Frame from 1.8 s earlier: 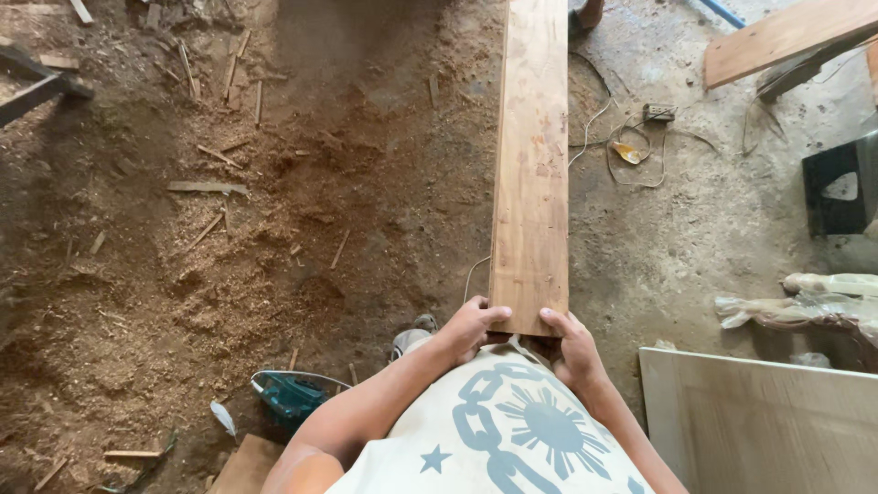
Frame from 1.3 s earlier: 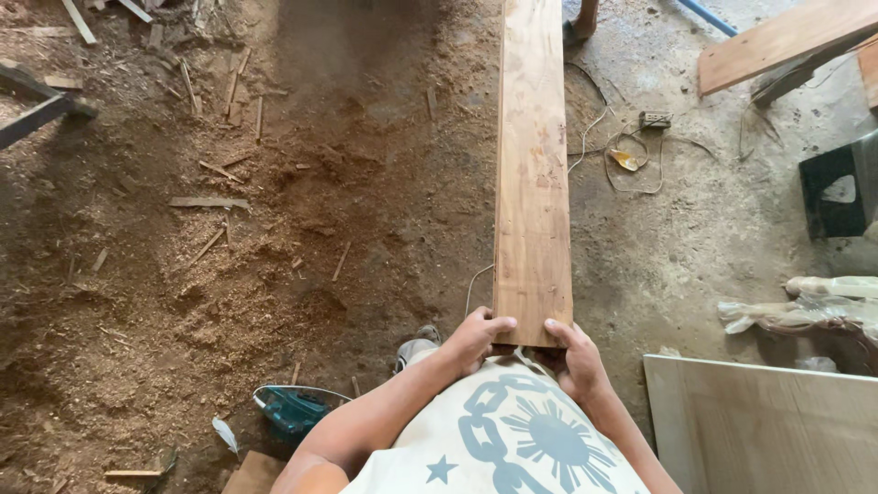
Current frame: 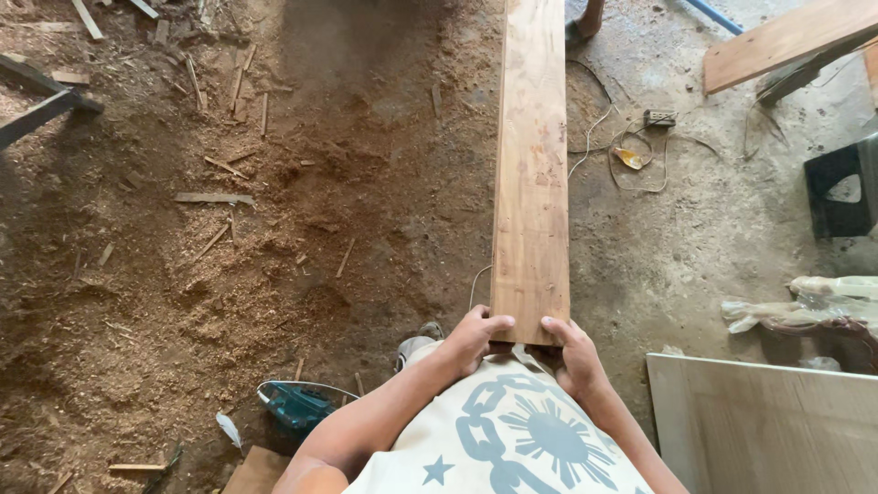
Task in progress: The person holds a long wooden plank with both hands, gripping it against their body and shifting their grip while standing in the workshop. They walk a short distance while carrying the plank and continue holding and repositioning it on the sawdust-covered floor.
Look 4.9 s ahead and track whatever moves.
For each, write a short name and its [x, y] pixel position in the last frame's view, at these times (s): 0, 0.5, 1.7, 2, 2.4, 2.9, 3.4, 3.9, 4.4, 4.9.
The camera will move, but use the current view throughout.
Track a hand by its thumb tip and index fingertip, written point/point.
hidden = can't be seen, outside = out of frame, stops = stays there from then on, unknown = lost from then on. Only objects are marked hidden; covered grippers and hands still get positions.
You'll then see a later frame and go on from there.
left hand: [509, 319]/[503, 315] [508, 317]/[504, 316] [508, 311]/[505, 310] [496, 306]/[494, 305] [498, 304]/[496, 305] [501, 307]/[498, 308] [493, 301]/[490, 301] [501, 305]/[499, 304] [509, 306]/[505, 304] [489, 302]/[483, 302]
right hand: [548, 321]/[541, 314] [550, 321]/[544, 316] [548, 316]/[542, 310] [538, 314]/[530, 307] [539, 311]/[533, 306] [542, 314]/[535, 308] [535, 308]/[529, 305] [545, 312]/[538, 307] [552, 316]/[546, 313] [533, 301]/[524, 301]

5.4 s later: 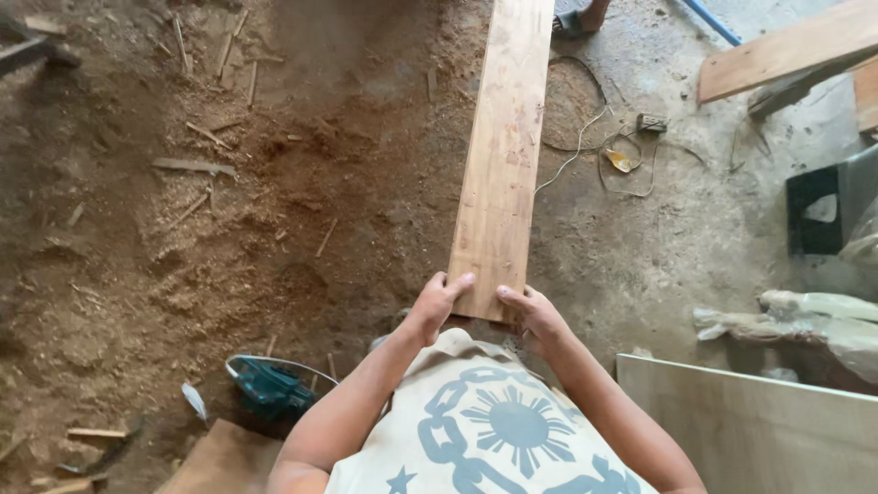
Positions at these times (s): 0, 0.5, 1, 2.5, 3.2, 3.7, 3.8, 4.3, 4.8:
long wooden plank: [505, 156] [531, 156] [541, 148] [540, 142] [541, 141] [540, 142] [544, 132] [553, 123] [555, 125]
left hand: [468, 275]/[466, 281] [490, 270]/[488, 279] [512, 266]/[504, 273] [510, 260]/[498, 267] [512, 259]/[495, 267] [507, 258]/[497, 265] [513, 256]/[505, 262] [521, 256]/[508, 263] [525, 258]/[514, 263]
right hand: [501, 287]/[497, 284] [527, 292]/[514, 279] [533, 282]/[524, 275] [530, 276]/[520, 271] [531, 276]/[523, 270] [530, 275]/[520, 270] [534, 272]/[525, 265] [540, 270]/[529, 263] [543, 270]/[533, 263]

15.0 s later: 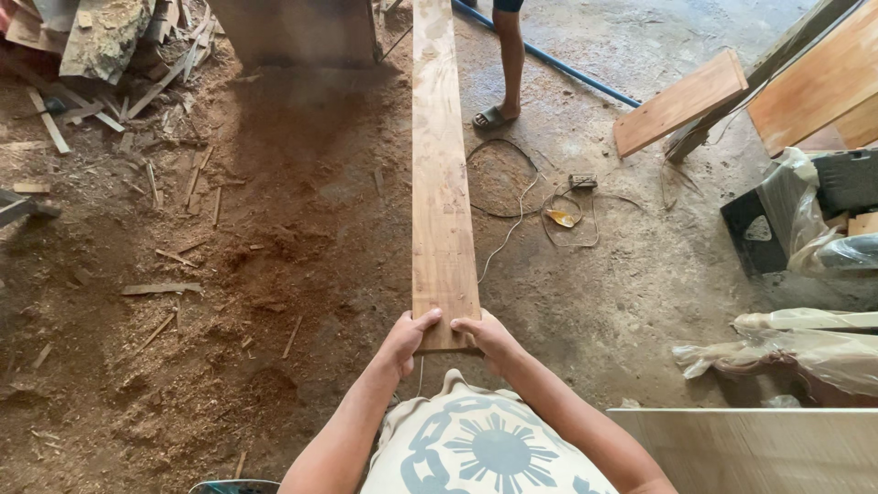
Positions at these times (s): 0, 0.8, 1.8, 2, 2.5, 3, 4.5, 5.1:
long wooden plank: [442, 187] [440, 185] [440, 182] [442, 182] [446, 182] [443, 195] [493, 186] [502, 231]
left hand: [437, 310]/[429, 313] [435, 310]/[431, 312] [436, 308]/[432, 310] [438, 309]/[431, 312] [446, 309]/[438, 313] [446, 309]/[440, 312] [500, 314]/[462, 275] [469, 335]/[484, 343]
right hand: [455, 322]/[452, 311] [453, 323]/[449, 312] [453, 321]/[454, 311] [457, 323]/[460, 312] [465, 321]/[466, 313] [465, 323]/[466, 314] [497, 306]/[460, 308] [494, 353]/[501, 331]

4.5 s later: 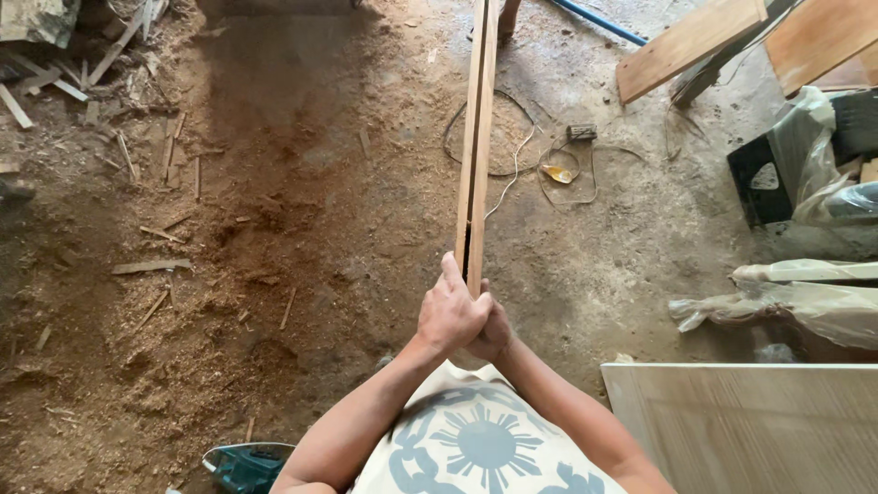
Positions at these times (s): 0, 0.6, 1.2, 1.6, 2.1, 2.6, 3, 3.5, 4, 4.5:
long wooden plank: [477, 154] [490, 201] [487, 217] [474, 214] [510, 211] [551, 163] [537, 141] [503, 120] [500, 148] [461, 172]
left hand: [487, 295]/[447, 254] [458, 312]/[475, 317] [474, 322]/[506, 339] [465, 325]/[492, 336] [492, 305]/[498, 308] [563, 308]/[524, 284] [557, 288]/[508, 221] [511, 273]/[471, 208] [499, 278]/[469, 240] [465, 283]/[461, 281]
right hand: [486, 283]/[447, 286] [483, 333]/[490, 307] [482, 330]/[504, 315] [474, 327]/[492, 309] [520, 331]/[529, 307] [561, 286]/[525, 284] [530, 272]/[510, 262] [496, 264]/[477, 255] [517, 267]/[497, 271] [484, 296]/[478, 285]

